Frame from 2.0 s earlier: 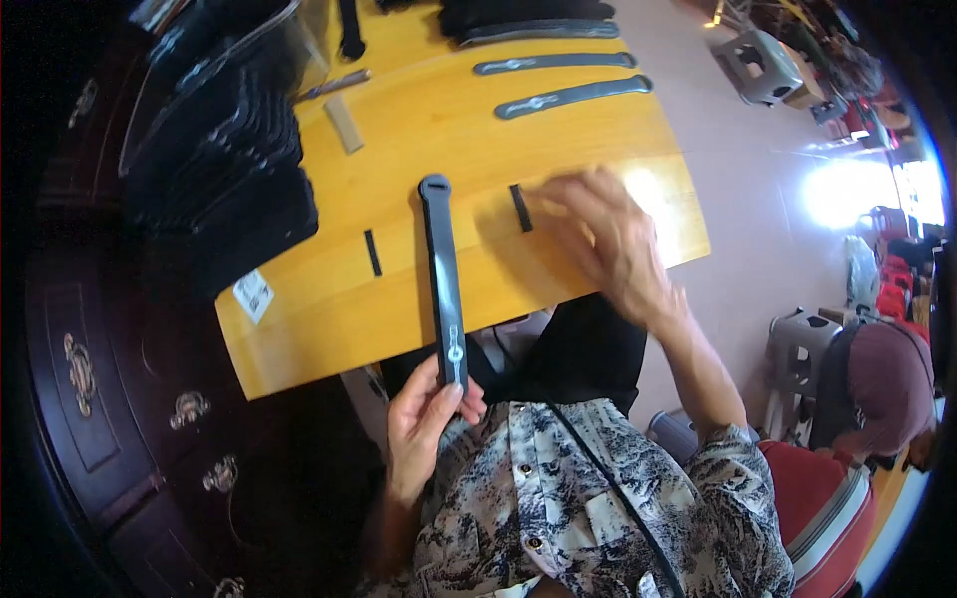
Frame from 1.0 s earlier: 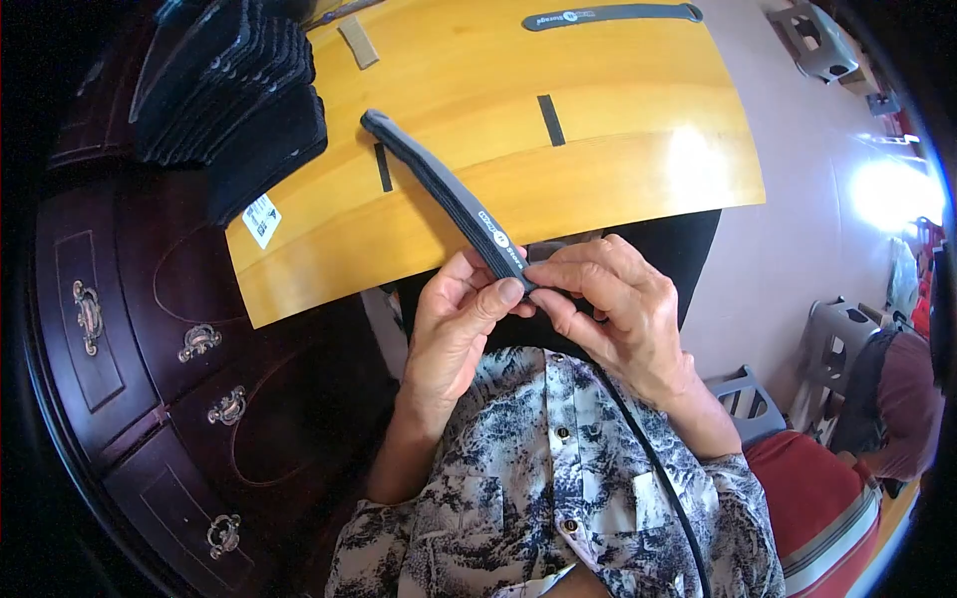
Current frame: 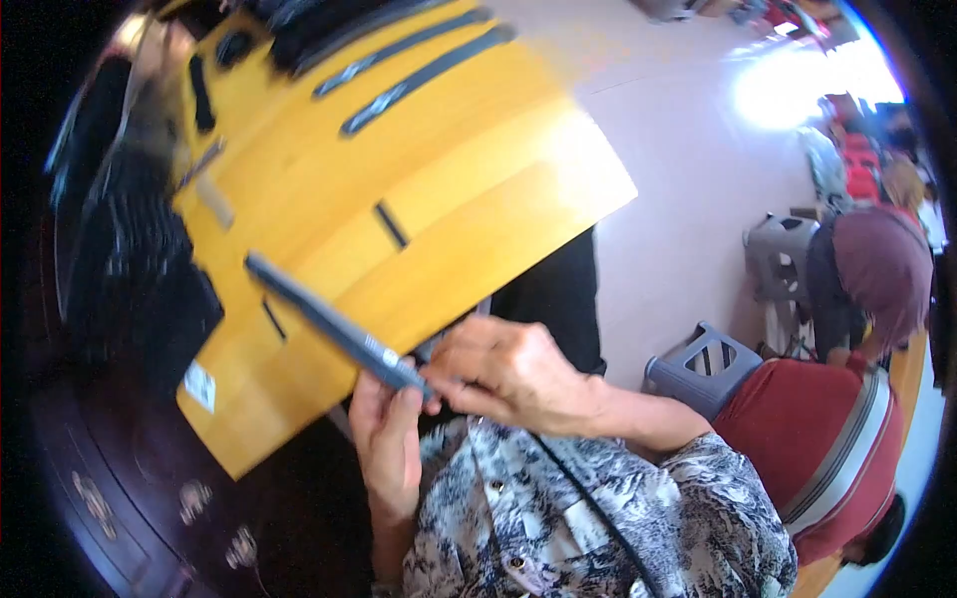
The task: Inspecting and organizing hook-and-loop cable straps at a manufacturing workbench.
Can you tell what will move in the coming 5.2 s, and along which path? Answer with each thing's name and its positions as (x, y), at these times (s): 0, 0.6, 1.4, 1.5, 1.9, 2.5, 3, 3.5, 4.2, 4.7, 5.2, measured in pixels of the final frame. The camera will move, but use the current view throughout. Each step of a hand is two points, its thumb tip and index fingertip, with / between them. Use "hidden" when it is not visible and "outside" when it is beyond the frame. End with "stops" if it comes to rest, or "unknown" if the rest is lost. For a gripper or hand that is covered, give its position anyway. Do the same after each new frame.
stack of gray cable straps: (336, 326) (336, 328) (335, 308) (331, 318) (354, 316) (348, 309) (317, 330) (317, 330) (305, 341) (463, 403) (332, 335)
gray cable strap with logo: hidden hidden hidden hidden hidden hidden hidden hidden hidden outside (541, 74)
left hand: (409, 385)/(398, 353) (404, 387)/(397, 355) (410, 381)/(401, 351) (409, 388)/(407, 363) (435, 393)/(428, 371) (430, 385)/(422, 358) (391, 396)/(389, 368) (402, 413)/(402, 378) (361, 423)/(393, 402) (446, 515)/(454, 494) (376, 423)/(402, 416)
right hand: (447, 390)/(441, 375) (440, 407)/(439, 385) (444, 402)/(439, 381) (447, 407)/(454, 392) (470, 405)/(460, 390) (445, 383)/(458, 371) (420, 410)/(404, 375) (409, 397)/(402, 377) (369, 444)/(335, 419) unknown

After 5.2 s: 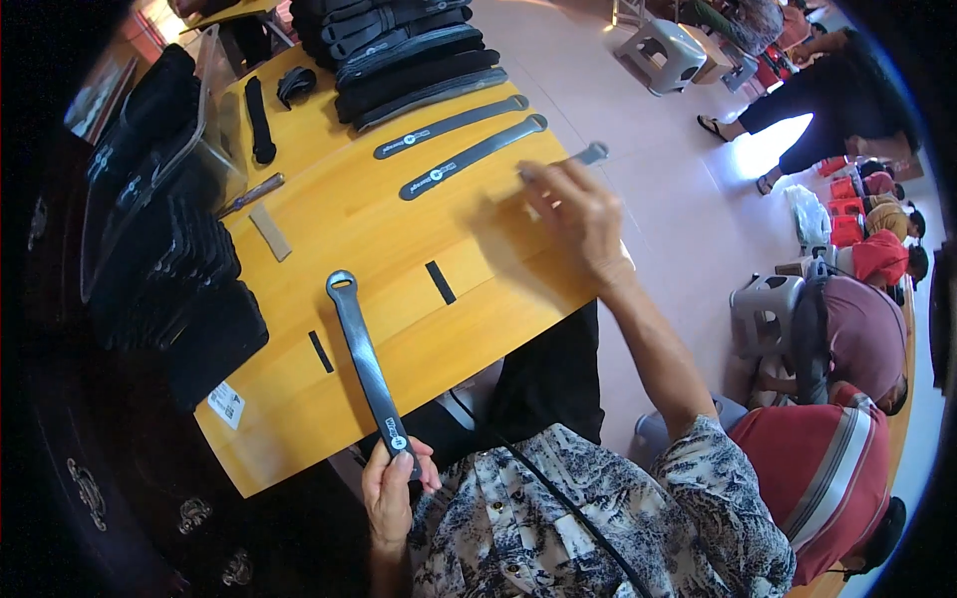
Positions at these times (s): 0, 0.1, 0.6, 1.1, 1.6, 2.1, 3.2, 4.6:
stack of gray cable straps: (368, 372) (374, 374) (388, 367) (385, 374) (382, 363) (385, 353) (377, 348) (379, 347)
gray cable strap with logo: (559, 167) (536, 181) (514, 192) (490, 201) stops
left hand: (402, 452)/(425, 448) (407, 451)/(428, 448) (418, 445)/(433, 418) (408, 436)/(435, 407) (436, 415)/(435, 400) (446, 410)/(439, 397) (447, 407)/(439, 397) (432, 395)/(430, 388)
right hand: (539, 184)/(533, 165) (498, 210)/(496, 191) (467, 235)/(471, 210) (461, 418)/(449, 399) (478, 437)/(469, 418) (480, 423)/(473, 407) (475, 420)/(472, 407) (471, 420)/(463, 399)

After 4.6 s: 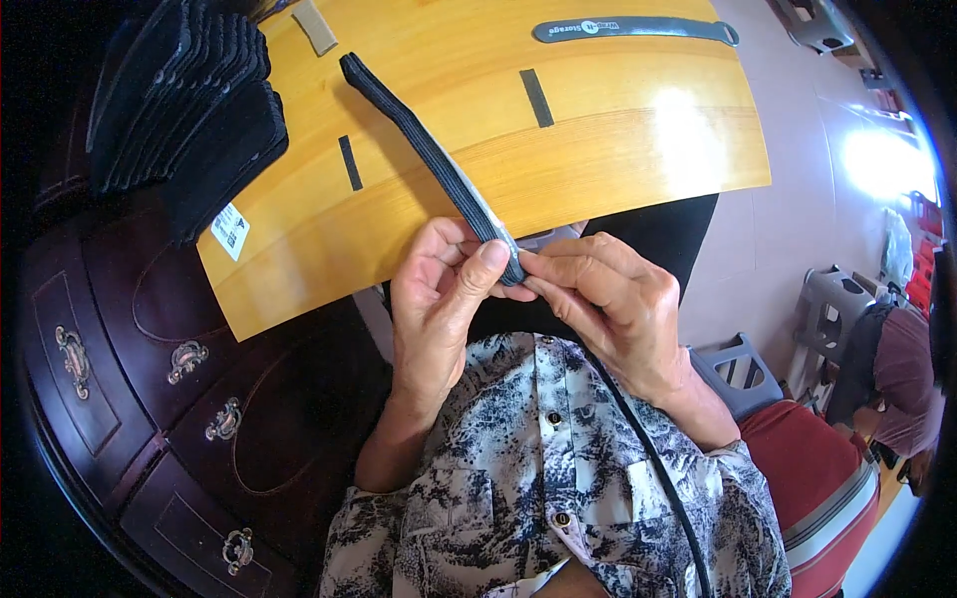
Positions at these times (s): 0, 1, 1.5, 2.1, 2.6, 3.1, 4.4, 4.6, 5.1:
stack of gray cable straps: (440, 163) (432, 164) (399, 168) (414, 167) (422, 151) (465, 148) (434, 168) (425, 175) (420, 164)
left hand: (499, 242)/(497, 233) (484, 250)/(490, 231) (494, 284)/(482, 246) (491, 297)/(480, 245) (477, 298)/(482, 249) (471, 292)/(489, 262) (445, 319)/(477, 277) (449, 315)/(469, 272) (451, 303)/(474, 264)
right hand: (541, 290)/(538, 259) (524, 275)/(542, 269) (525, 304)/(528, 281) (516, 294)/(536, 293) (501, 303)/(519, 305) (499, 321)/(516, 313) (487, 342)/(425, 267) (477, 343)/(414, 272) (468, 306)/(415, 269)

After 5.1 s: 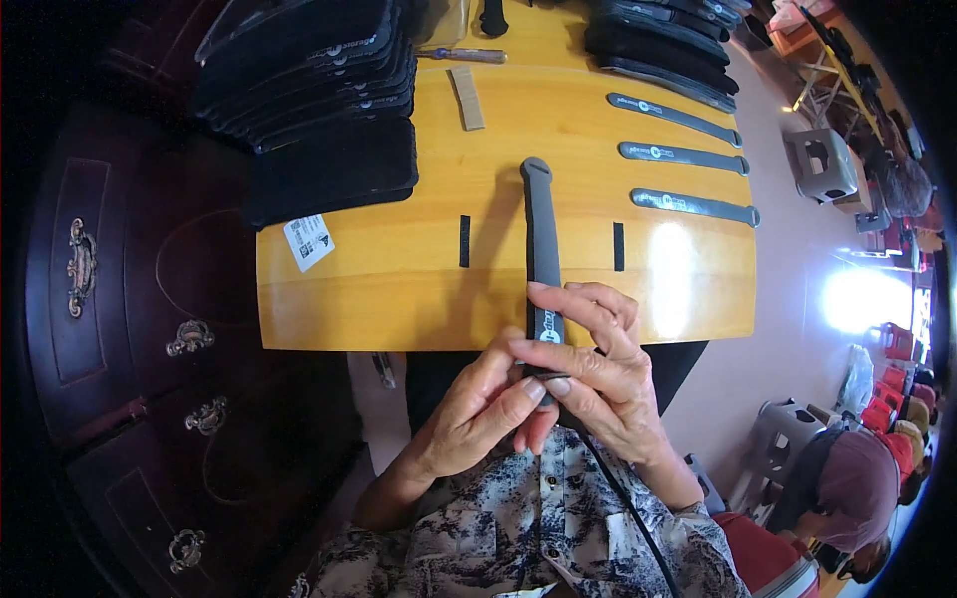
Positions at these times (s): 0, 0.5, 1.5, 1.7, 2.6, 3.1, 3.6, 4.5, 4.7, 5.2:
stack of gray cable straps: (543, 272) (562, 276) (503, 281) (533, 151) (513, 107) stops
gray cable strap with logo: hidden (577, 309) (845, 371) (799, 398) (711, 328) (674, 341) (625, 301) (570, 236) (569, 227) (562, 224)
left hand: (540, 382)/(552, 357) (543, 412)/(561, 374) (489, 328)/(486, 332) (521, 172)/(508, 179) (587, 303)/(596, 284) (564, 380)/(574, 371) (513, 318)/(526, 289) (449, 245)/(446, 232) (451, 236)/(448, 223) (452, 231)/(448, 215)
right hand: (547, 387)/(521, 349) (568, 357)/(557, 327) (913, 359)/(914, 330) (854, 357)/(852, 331) (728, 327)/(715, 306) (788, 313)/(746, 306) (721, 296)/(670, 291) (667, 252)/(667, 266) (656, 237)/(660, 261) (649, 233)/(656, 254)

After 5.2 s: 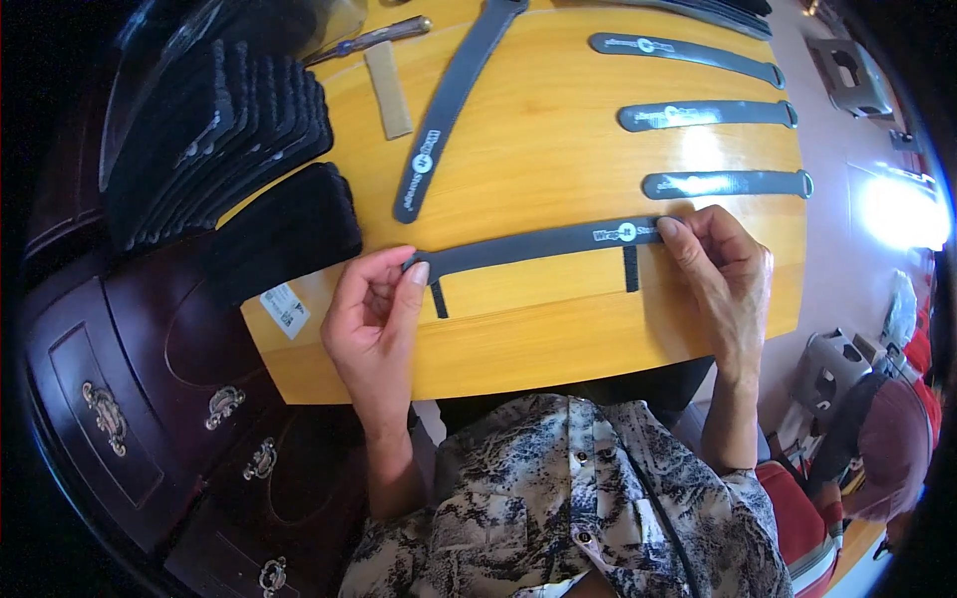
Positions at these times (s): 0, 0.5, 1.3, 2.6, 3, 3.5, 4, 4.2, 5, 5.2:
gray cable strap with logo: (730, 184) (730, 184) (730, 184) (719, 173) (754, 241) (713, 319) (571, 317) (565, 303) (538, 265) (543, 262)
left hand: (417, 271)/(408, 254) (413, 267)/(402, 253) (420, 268)/(411, 267) (509, 298)/(496, 230) (456, 252)/(432, 197) (560, 358)/(578, 314) (435, 345)/(437, 325) (425, 328)/(429, 309) (421, 292)/(405, 277) (429, 288)/(412, 276)
right hand: (662, 224)/(674, 244) (656, 225)/(674, 246) (655, 222)/(679, 228) (734, 196)/(725, 159) (749, 247)/(755, 237) (743, 318)/(742, 296) (690, 306)/(688, 299) (702, 292)/(700, 290) (689, 251)/(702, 261) (692, 251)/(707, 265)

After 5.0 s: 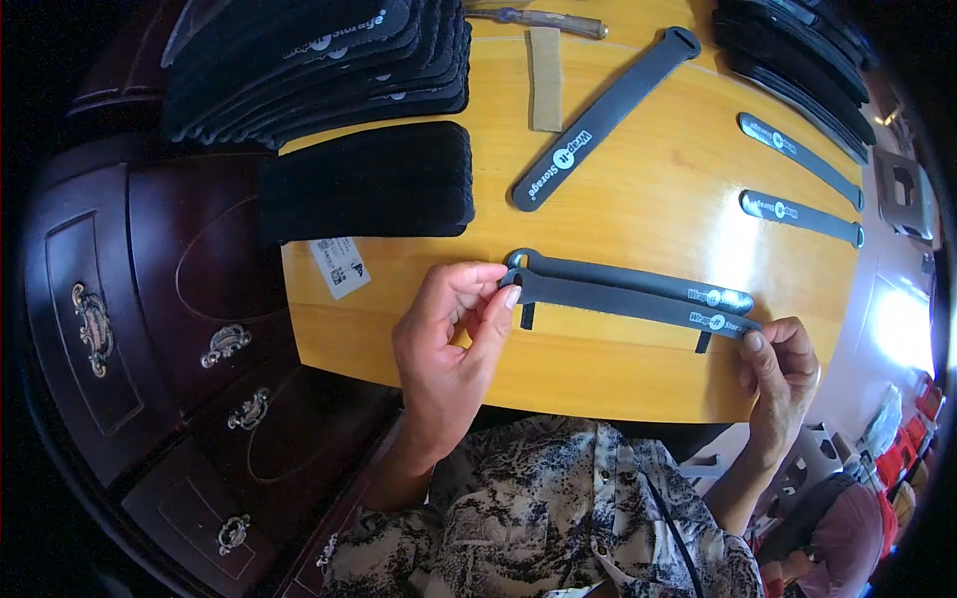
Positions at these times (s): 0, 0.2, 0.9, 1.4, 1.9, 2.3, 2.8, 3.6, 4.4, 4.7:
gray cable strap with logo: (631, 303) (635, 302) (635, 298) (631, 302) (645, 302) (642, 300) (640, 298) (653, 298) stops
gray cable strap with logo: (804, 217) (804, 217) (804, 217) (804, 217) (804, 217) (804, 217) (804, 217) (804, 217) (793, 272) (822, 376)
left hand: (510, 293)/(500, 273) (518, 291)/(507, 273) (517, 285)/(507, 268) (496, 288)/(495, 284) (492, 288)/(486, 286) (492, 288)/(486, 286) (502, 290)/(500, 284) (591, 356)/(613, 274) (598, 358)/(612, 270) (613, 424)/(632, 363)
right hand: (752, 332)/(758, 343) (754, 332)/(761, 347) (752, 327)/(759, 344) (735, 330)/(742, 343) (731, 326)/(738, 346) (731, 324)/(738, 345) (737, 316)/(750, 322) (678, 306)/(707, 314) (804, 278)/(806, 256) (802, 386)/(811, 362)

